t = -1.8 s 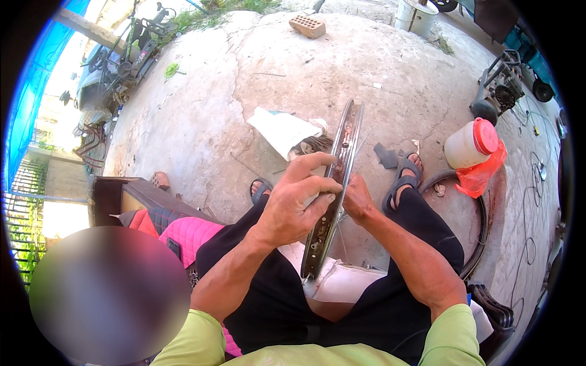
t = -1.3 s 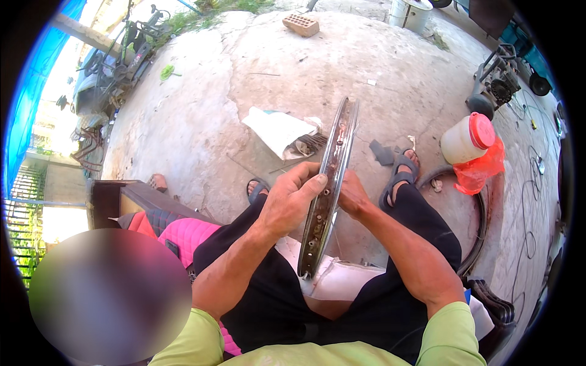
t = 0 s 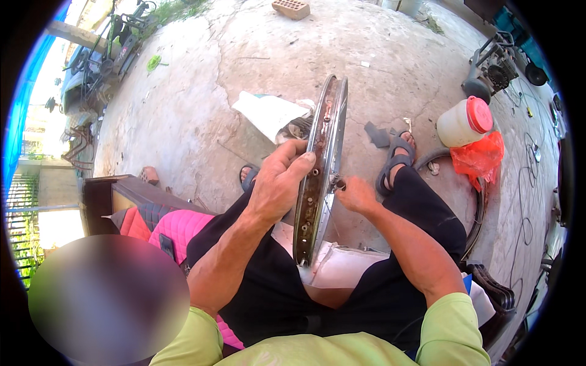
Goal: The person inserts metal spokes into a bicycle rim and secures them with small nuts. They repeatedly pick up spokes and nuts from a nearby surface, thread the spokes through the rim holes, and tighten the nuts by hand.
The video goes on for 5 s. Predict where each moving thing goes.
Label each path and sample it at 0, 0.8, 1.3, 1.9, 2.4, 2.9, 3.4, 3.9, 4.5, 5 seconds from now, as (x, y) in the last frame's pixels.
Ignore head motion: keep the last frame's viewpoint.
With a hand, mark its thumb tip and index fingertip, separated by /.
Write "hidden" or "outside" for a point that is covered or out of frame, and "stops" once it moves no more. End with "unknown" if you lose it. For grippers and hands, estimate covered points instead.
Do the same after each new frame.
thin metal spoke: hidden hidden hidden (341, 237) (356, 138) (350, 148) (355, 144) (342, 146) (356, 132) (348, 124)
right hand: (338, 193)/(341, 190) (336, 192)/(341, 187) (337, 193)/(342, 193) (333, 199)/(338, 187) (343, 159)/(336, 163) (336, 163)/(337, 168) (336, 164)/(342, 173) (341, 153)/(336, 159) (358, 112)/(349, 106) (349, 109)/(348, 103)

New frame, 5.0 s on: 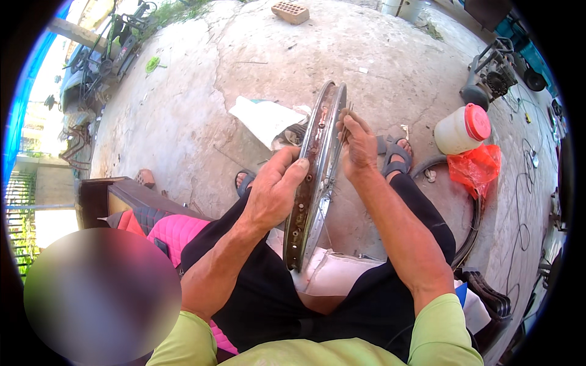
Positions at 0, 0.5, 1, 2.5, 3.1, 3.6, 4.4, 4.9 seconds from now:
metal bicycle wheel rim with hub: (316, 176) (314, 176) (312, 176) (332, 166) (317, 170) (327, 171) (330, 174) (333, 174)
left hand: (300, 160)/(311, 156) (299, 161)/(310, 157) (306, 152)/(316, 155) (319, 176)/(320, 196) (316, 183)/(325, 195) (314, 178)/(323, 199) (318, 178)/(324, 202) (309, 172)/(332, 196)
right hand: (346, 117)/(345, 110) (335, 120)/(333, 119) (334, 126)/(325, 143) (338, 136)/(341, 152) (337, 137)/(342, 150) (331, 152)/(342, 164) (334, 153)/(340, 165) (337, 158)/(337, 156)

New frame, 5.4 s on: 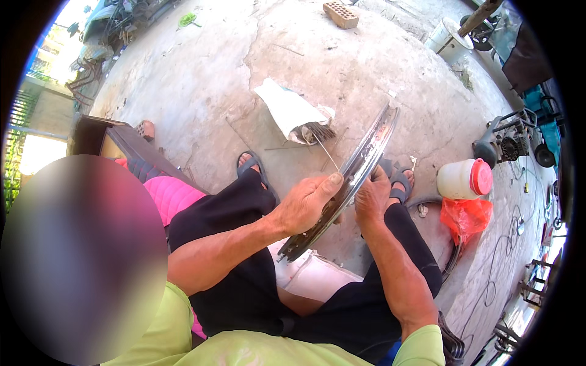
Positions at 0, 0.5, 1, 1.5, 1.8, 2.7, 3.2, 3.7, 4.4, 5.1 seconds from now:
left hand: (337, 173)/(344, 201) (336, 174)/(344, 199) (339, 178)/(347, 199) (346, 181)/(359, 188) (344, 181)/(358, 186) (351, 185)/(357, 196) (349, 187)/(358, 195) (353, 189)/(360, 200) (352, 193)/(355, 186) (165, 259)/(166, 256)
right hand: (355, 166)/(362, 176) (356, 166)/(361, 177) (355, 162)/(361, 174) (363, 164)/(355, 178) (374, 160)/(355, 172) (365, 162)/(349, 173) (363, 164)/(348, 172) (372, 166)/(355, 168) (369, 164)/(360, 166) (397, 156)/(388, 159)

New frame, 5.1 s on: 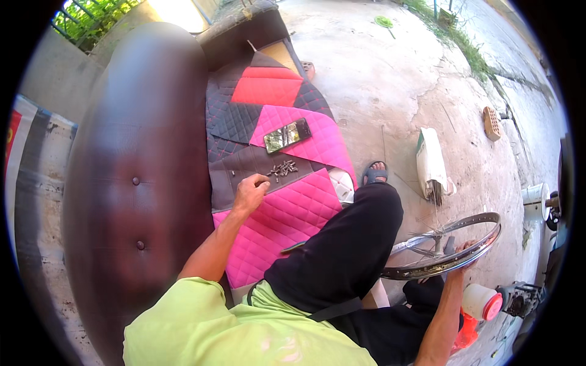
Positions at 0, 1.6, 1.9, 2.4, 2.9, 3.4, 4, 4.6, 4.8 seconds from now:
metal bicycle wheel rim with hub: (441, 247) (465, 246) (465, 246) (464, 246) (465, 247) (460, 247) (463, 249) (441, 246) (438, 245)
small metal spoke nut: (268, 178) (470, 248) (470, 247) (468, 250) (467, 246) (466, 242) hidden hidden hidden
left hand: (269, 183)/(270, 181) (466, 244)/(472, 241) (466, 246)/(472, 242) (461, 248)/(473, 249) (461, 249)/(477, 248) (460, 243)/(474, 240) (461, 249)/(475, 248) (417, 171)/(425, 158) (308, 154)/(309, 149)
right hand: (477, 249)/(472, 247) (475, 238)/(465, 229) (477, 237)/(467, 228) (477, 239)/(465, 229) (473, 236)/(461, 228) (468, 231)/(455, 226) (472, 234)/(461, 223) (468, 237)/(460, 236) (471, 241)/(465, 238)

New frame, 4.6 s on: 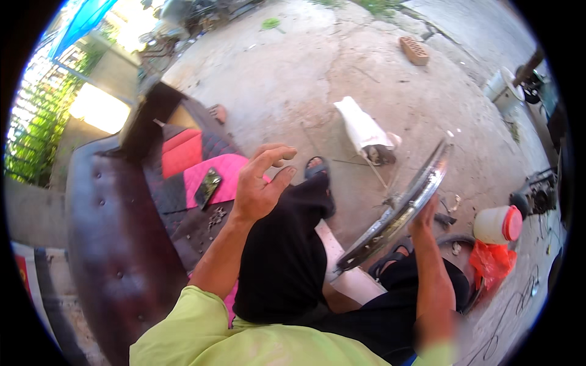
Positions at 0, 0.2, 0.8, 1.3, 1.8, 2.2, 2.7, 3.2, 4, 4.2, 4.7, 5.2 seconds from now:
metal bicycle wheel rim with hub: (401, 209) (400, 207) (404, 208) (397, 204) (397, 199) stops
left hand: (293, 169)/(294, 152) (219, 199)/(220, 193) (211, 240)/(211, 238) (353, 141)/(358, 136) (418, 160)/(424, 156) (420, 160)/(423, 157) (423, 162)/(427, 156) (421, 164)/(419, 158) (422, 168)/(425, 160) (416, 163)/(423, 156) (421, 167)/(425, 160) (412, 167)/(411, 157)
right hand: (427, 183)/(417, 187) (434, 184)/(427, 185) (429, 183)/(419, 181) (424, 177)/(403, 182) (418, 179)/(397, 183) (419, 176)/(397, 185) (417, 176)/(398, 184) (416, 176)/(397, 183) stops

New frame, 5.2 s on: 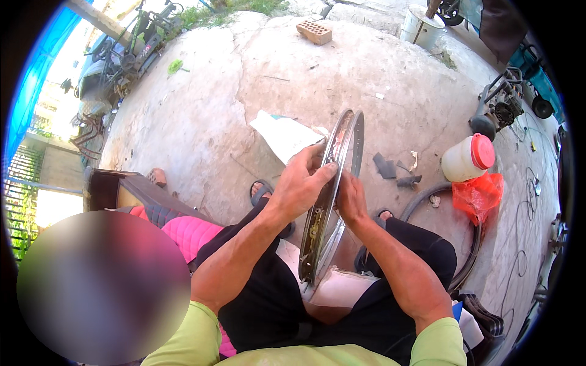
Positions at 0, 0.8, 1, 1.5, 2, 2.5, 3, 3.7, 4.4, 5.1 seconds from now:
thin metal spoke: hidden hidden hidden hidden (374, 173) hidden hidden (349, 244) (375, 158) (369, 176)
left hand: (328, 164)/(327, 151) (323, 166)/(328, 171) (321, 163)/(328, 169) (321, 163)/(328, 170) (321, 164)/(328, 168) (322, 163)/(329, 168) (324, 162)/(330, 168) (325, 163)/(331, 165) (331, 166)/(335, 170) (336, 169)/(338, 177)
right hand: (343, 164)/(324, 180) (358, 202)/(361, 201) (352, 209)/(354, 195) (356, 208)/(360, 202) (362, 196)/(364, 182) (355, 204)/(355, 199) (346, 211)/(347, 208) (347, 215)/(353, 210) (350, 184)/(355, 187) (352, 192)/(353, 198)

